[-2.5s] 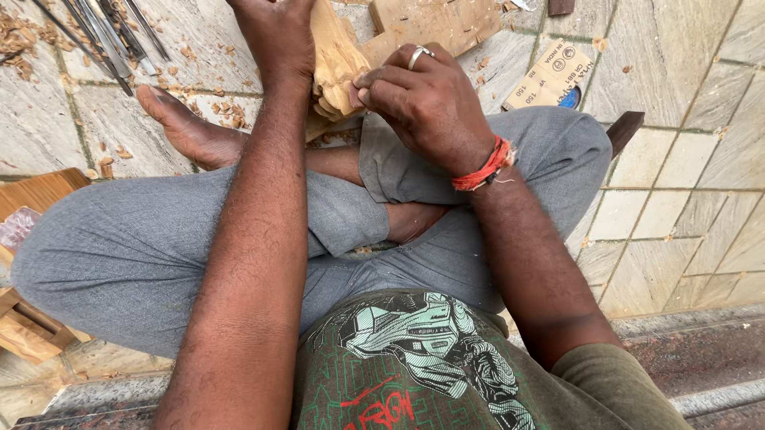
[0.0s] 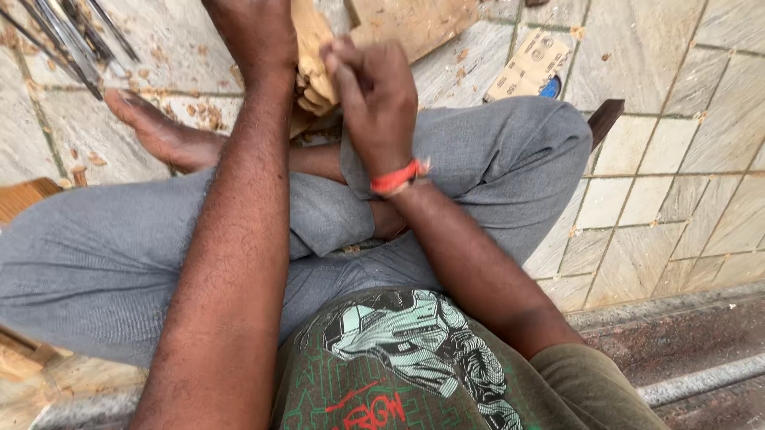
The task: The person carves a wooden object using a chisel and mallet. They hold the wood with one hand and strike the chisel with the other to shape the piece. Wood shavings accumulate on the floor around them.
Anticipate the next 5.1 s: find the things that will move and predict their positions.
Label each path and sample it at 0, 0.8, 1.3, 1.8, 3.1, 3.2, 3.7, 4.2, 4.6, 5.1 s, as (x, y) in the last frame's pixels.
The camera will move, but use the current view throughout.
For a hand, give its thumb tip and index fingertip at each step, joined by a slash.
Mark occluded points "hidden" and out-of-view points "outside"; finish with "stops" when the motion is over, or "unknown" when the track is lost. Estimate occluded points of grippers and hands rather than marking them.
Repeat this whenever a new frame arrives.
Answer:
carved wooden paw-foot leg: (306, 33) (285, 11) (283, 13) (282, 12) outside (310, 15) (311, 19) (306, 15) (307, 18) (300, 15)
small folded brown sandpaper: (327, 53) (350, 49) (335, 58) (361, 80) (358, 78) (358, 72) (360, 92) (338, 76) (351, 65) (376, 79)
right hand: (333, 68)/(337, 59) (346, 60)/(352, 55) (328, 68)/(334, 59) (353, 96)/(366, 64) (349, 79)/(351, 68) (348, 76)/(350, 66) (349, 85)/(350, 76) (347, 90)/(344, 78) (355, 83)/(360, 72) (378, 86)/(383, 76)

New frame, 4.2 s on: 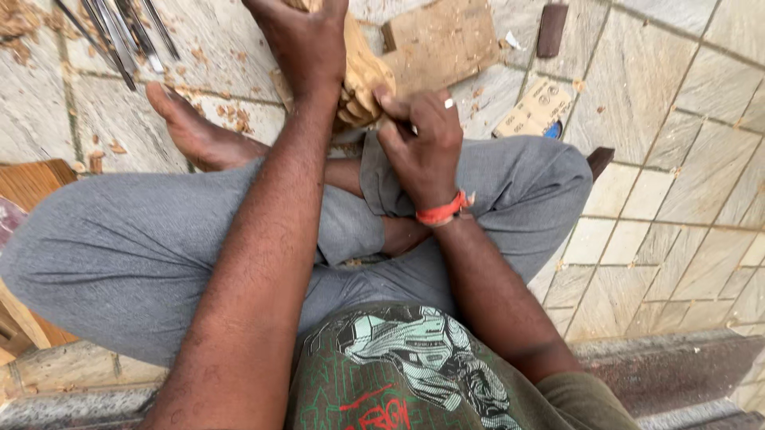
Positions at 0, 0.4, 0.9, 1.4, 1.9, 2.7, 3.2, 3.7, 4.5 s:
carved wooden paw-foot leg: (351, 45) (351, 48) (346, 45) (344, 41) (341, 39) (336, 35) (340, 46) (333, 38) (264, 60)
small folded brown sandpaper: (387, 105) (396, 97) (417, 111) (405, 96) (393, 69) (414, 93) (408, 105) (403, 109) (401, 80)
right hand: (392, 119)/(393, 108) (398, 112)/(404, 104) (418, 118)/(423, 109) (411, 87)/(420, 83) (399, 81)/(410, 74) (405, 91)/(418, 76) (397, 100)/(401, 83) (392, 99)/(397, 87) (410, 73)/(404, 68)

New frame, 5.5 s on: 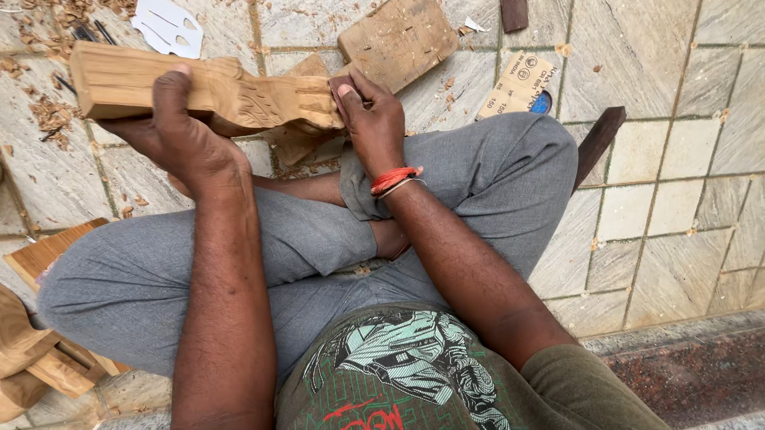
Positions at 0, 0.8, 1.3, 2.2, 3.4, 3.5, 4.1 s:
carved wooden paw-foot leg: (215, 93) (215, 82) (240, 100) (225, 103) (241, 137) (243, 137) (236, 138)
small folded brown sandpaper: (341, 93) (351, 120) (346, 116) (356, 114) (337, 99) (343, 94) (333, 99)
left hand: (184, 93)/(103, 82) (176, 72)/(100, 79) (221, 95)/(136, 108) (196, 93)/(119, 108) (207, 165)/(156, 171) (203, 170)/(157, 174) (181, 160)/(150, 166)
right hand: (347, 93)/(355, 77) (352, 117)/(361, 97) (349, 117)/(349, 109) (355, 110)/(360, 109) (342, 102)/(341, 93) (345, 86)/(343, 77) (340, 92)/(338, 82)

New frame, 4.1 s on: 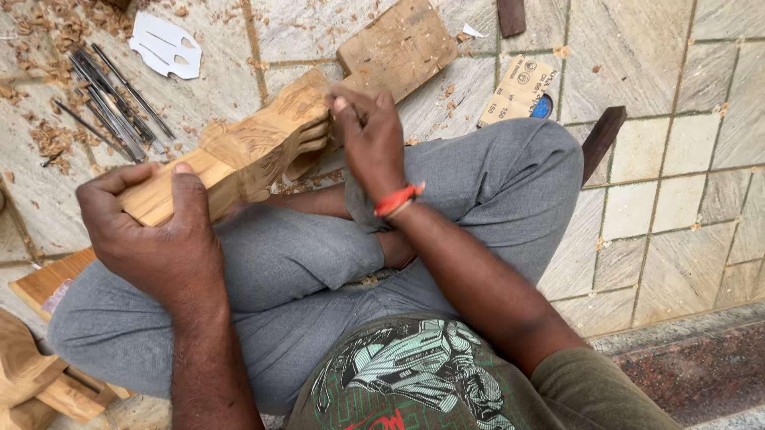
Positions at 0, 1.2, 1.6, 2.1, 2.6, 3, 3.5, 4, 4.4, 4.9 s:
carved wooden paw-foot leg: (237, 152) (239, 145) (244, 150) (241, 150) (239, 147) (242, 154) (244, 154) (244, 152) (247, 157) (258, 150)
small folded brown sandpaper: (333, 103) (328, 88) (337, 78) (331, 78) (330, 78) (327, 94) (336, 87) (338, 83) (340, 94) (349, 86)
left hand: (182, 176)/(152, 185) (172, 171)/(170, 190) (168, 171)/(164, 188) (163, 168)/(162, 189) (164, 170)/(159, 186) (176, 173)/(165, 190) (177, 174)/(169, 194) (180, 175)/(172, 189) (182, 180)/(176, 189) (196, 179)/(185, 191)
right hand: (340, 96)/(338, 85) (332, 95)/(331, 78) (336, 78)/(332, 64) (332, 83)/(331, 65) (331, 90)/(330, 80) (337, 91)/(336, 83) (339, 86)/(335, 79) (340, 85)/(337, 77) (344, 89)/(341, 89) (350, 89)/(349, 87)

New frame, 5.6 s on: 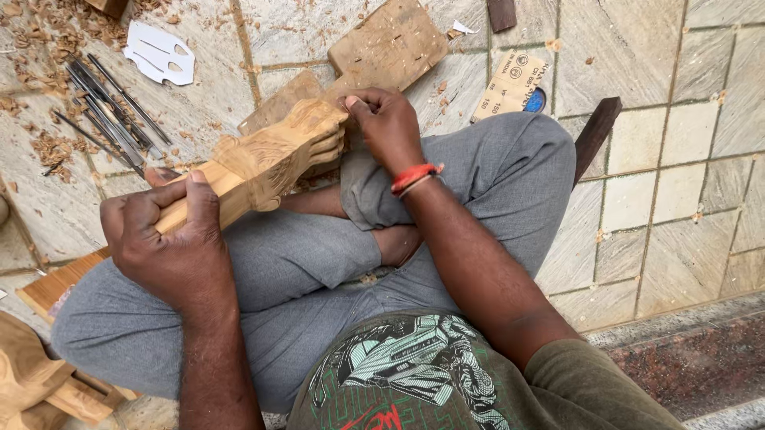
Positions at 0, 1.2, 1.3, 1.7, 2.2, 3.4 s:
small folded brown sandpaper: (345, 105) (326, 89) (323, 84) (330, 89) (320, 83) (326, 66)
left hand: (193, 190)/(187, 206) (241, 214)/(189, 203) (244, 213)/(191, 199) (242, 218)/(190, 207) (237, 211)/(183, 204) (236, 203)/(184, 199)
right hand: (342, 101)/(339, 101) (335, 89)/(329, 80) (331, 90)/(329, 76) (335, 81)/(330, 77) (329, 89)/(328, 71) (334, 72)/(329, 72)

